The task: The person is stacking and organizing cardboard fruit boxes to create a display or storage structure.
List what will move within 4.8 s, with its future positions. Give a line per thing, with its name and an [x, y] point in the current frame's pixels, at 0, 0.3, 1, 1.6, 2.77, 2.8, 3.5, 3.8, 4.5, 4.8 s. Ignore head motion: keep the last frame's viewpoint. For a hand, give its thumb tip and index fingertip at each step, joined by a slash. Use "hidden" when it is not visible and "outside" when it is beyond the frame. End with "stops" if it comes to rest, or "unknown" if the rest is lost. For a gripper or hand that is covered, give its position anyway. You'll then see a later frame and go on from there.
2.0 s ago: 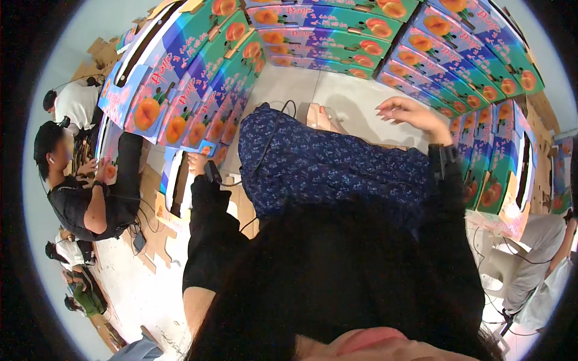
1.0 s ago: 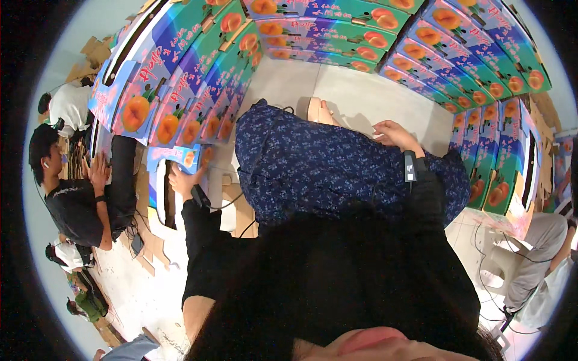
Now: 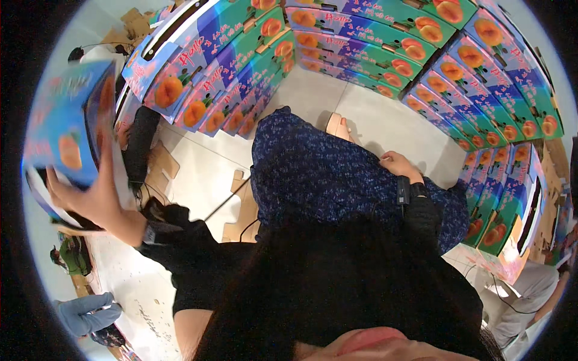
blue-green peach-print cardboard box: [72, 140] [86, 46] outside [203, 4] [181, 10] stops
blue-green peach-print cardboard box: [524, 68] [524, 68] [524, 68] [524, 68] [524, 68] [524, 68] [524, 68] [521, 62] [554, 128] [549, 207]
right hand: [380, 162]/[383, 157] [381, 163]/[387, 154] [382, 159]/[387, 151] [380, 161]/[384, 152] [392, 141]/[396, 131] [399, 136]/[402, 126] [538, 110]/[555, 92] [537, 105]/[553, 85] unknown

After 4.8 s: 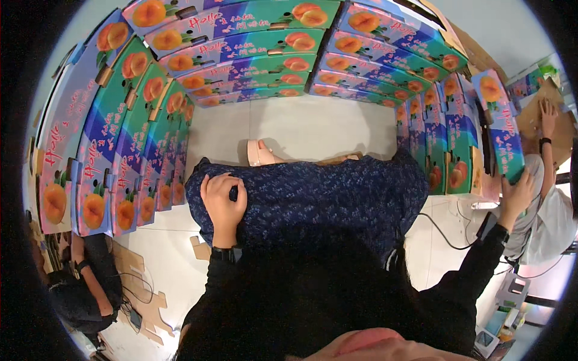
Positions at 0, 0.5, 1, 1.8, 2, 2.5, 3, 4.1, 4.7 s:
blue-green peach-print cardboard box: [503, 126] [496, 124] [491, 126] [478, 134] stops
blue-green peach-print cardboard box: [221, 2] [221, 2] [221, 2] [221, 2] outside outside outside [417, 8] [417, 9]
right hand: [511, 175]/[529, 163] [491, 144]/[507, 131] [481, 148]/[498, 128] outside outside outside [445, 26]/outside [460, 40]/[462, 15] [454, 37]/[459, 14]

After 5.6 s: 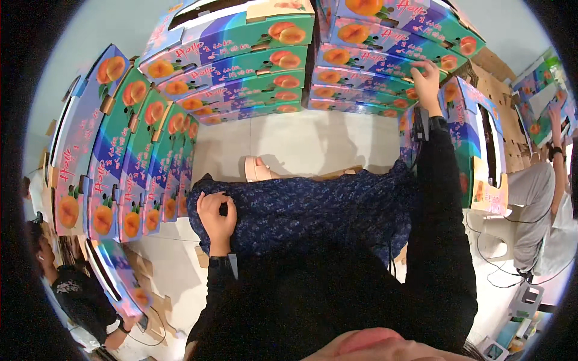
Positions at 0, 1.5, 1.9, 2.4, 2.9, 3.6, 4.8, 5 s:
blue-green peach-print cardboard box: [78, 135] [78, 135] [71, 164] [80, 153] [74, 145] [80, 152] [114, 82] [135, 60]
right hand: [415, 69]/[418, 62] [129, 98]/[100, 93] [41, 178]/[49, 153] [59, 210]/[63, 178] [71, 243]/[49, 214] [98, 152]/[77, 194] [129, 73]/[72, 85] [201, 24]/outside

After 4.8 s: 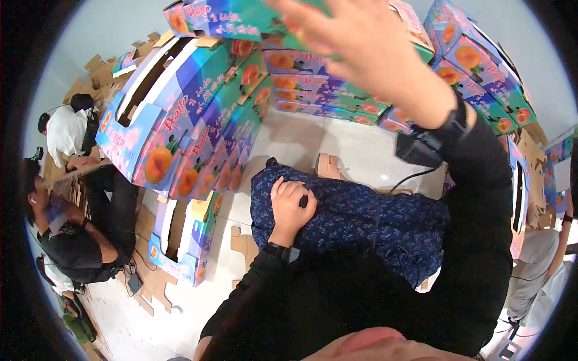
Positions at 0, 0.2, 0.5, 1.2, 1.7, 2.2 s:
blue-green peach-print cardboard box: [266, 16] [292, 11] [316, 21] [310, 20] [364, 2] outside
right hand: [320, 19]/outside [397, 27]/outside [412, 50]/outside [346, 41]/outside [376, 8]/outside [391, 12]/outside

